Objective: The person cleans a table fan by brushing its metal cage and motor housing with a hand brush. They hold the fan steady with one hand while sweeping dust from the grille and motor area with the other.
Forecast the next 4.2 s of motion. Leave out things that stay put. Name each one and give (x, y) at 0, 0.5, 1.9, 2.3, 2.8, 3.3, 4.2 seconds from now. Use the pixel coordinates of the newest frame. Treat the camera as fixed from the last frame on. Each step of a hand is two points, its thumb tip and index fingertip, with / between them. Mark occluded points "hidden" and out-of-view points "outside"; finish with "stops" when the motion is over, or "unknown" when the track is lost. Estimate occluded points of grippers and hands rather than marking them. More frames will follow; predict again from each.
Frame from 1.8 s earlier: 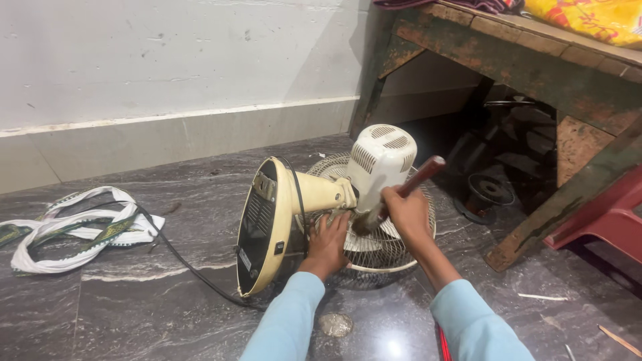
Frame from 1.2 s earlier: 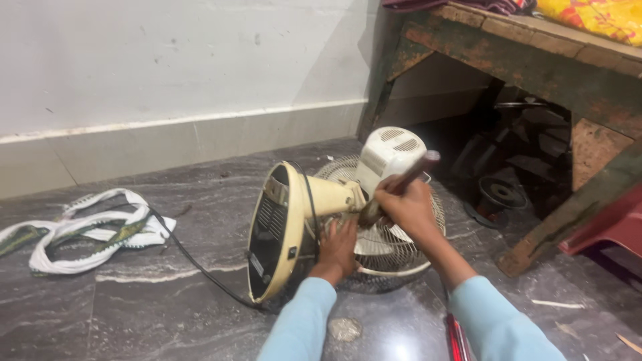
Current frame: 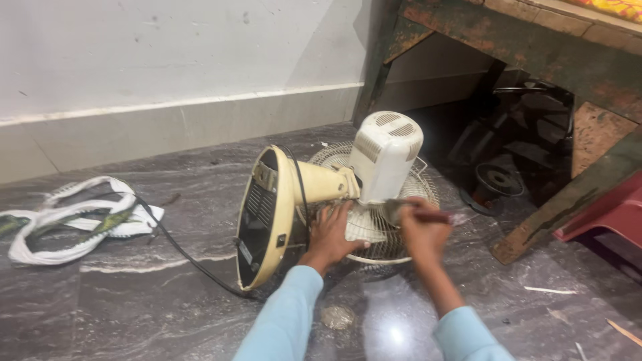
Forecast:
red-handled brush: (421, 215) (434, 231) (445, 210) (437, 218) (436, 225) (434, 207) (412, 228)
left hand: (369, 248)/(348, 201) (372, 236)/(347, 198) (319, 237)/(339, 218) (306, 220)/(323, 208) (373, 227)/(344, 207) (318, 214)/(319, 183) (357, 221)/(325, 199)
right hand: (404, 208)/(404, 200) (421, 225)/(419, 217) (419, 209)/(418, 209) (417, 215)/(416, 214) (411, 230)/(411, 230) (406, 216)/(406, 216) (394, 232)/(395, 230)

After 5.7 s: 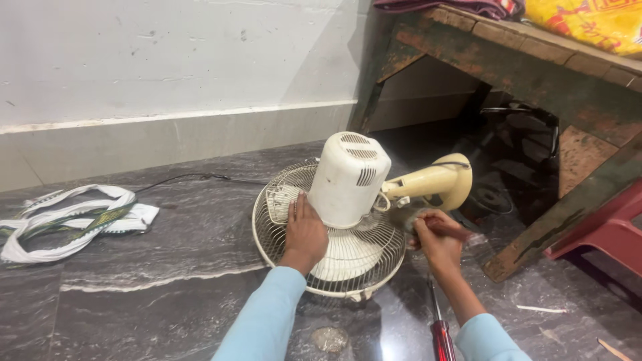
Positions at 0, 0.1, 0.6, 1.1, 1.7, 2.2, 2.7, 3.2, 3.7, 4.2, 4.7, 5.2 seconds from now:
red-handled brush: (439, 228) (437, 225) (396, 228) (412, 222) (412, 225) (420, 227) (394, 241) (420, 230) (399, 238) (396, 255) (427, 228) (437, 240)
left hand: (317, 220)/(307, 199) (318, 218)/(307, 199) (324, 221)/(304, 197) (327, 229)/(307, 205) (327, 232)/(309, 209) (328, 233)/(310, 209) (329, 233)/(311, 209) (330, 234)/(311, 210) (328, 235)/(311, 213) (329, 233)/(311, 211) (330, 235)/(312, 213) (323, 231)/(310, 209)
right hand: (414, 219)/(415, 218) (415, 217)/(415, 216) (374, 227)/(373, 227) (391, 220)/(394, 216) (395, 220)/(396, 218) (401, 223)/(404, 220) (379, 227)/(380, 225) (404, 224)/(402, 223) (380, 227)/(383, 226) (377, 249)/(378, 248) (406, 217)/(407, 218) (417, 233)/(417, 232)

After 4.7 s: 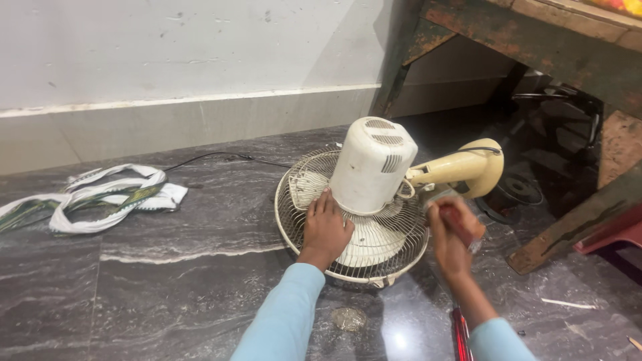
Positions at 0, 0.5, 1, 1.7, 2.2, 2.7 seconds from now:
red-handled brush: (449, 216) (459, 229) (400, 232) (380, 209) (422, 215) (424, 208)
left hand: (349, 220)/(332, 197) (342, 215)/(330, 193) (334, 219)/(328, 192) (322, 216)/(318, 191) (324, 218)/(325, 184) (323, 223)/(308, 191)
right hand: (428, 204)/(429, 205) (439, 221)/(438, 221) (368, 225)/(371, 225) (352, 213)/(352, 212) (411, 217)/(411, 213) (408, 214)/(407, 212)

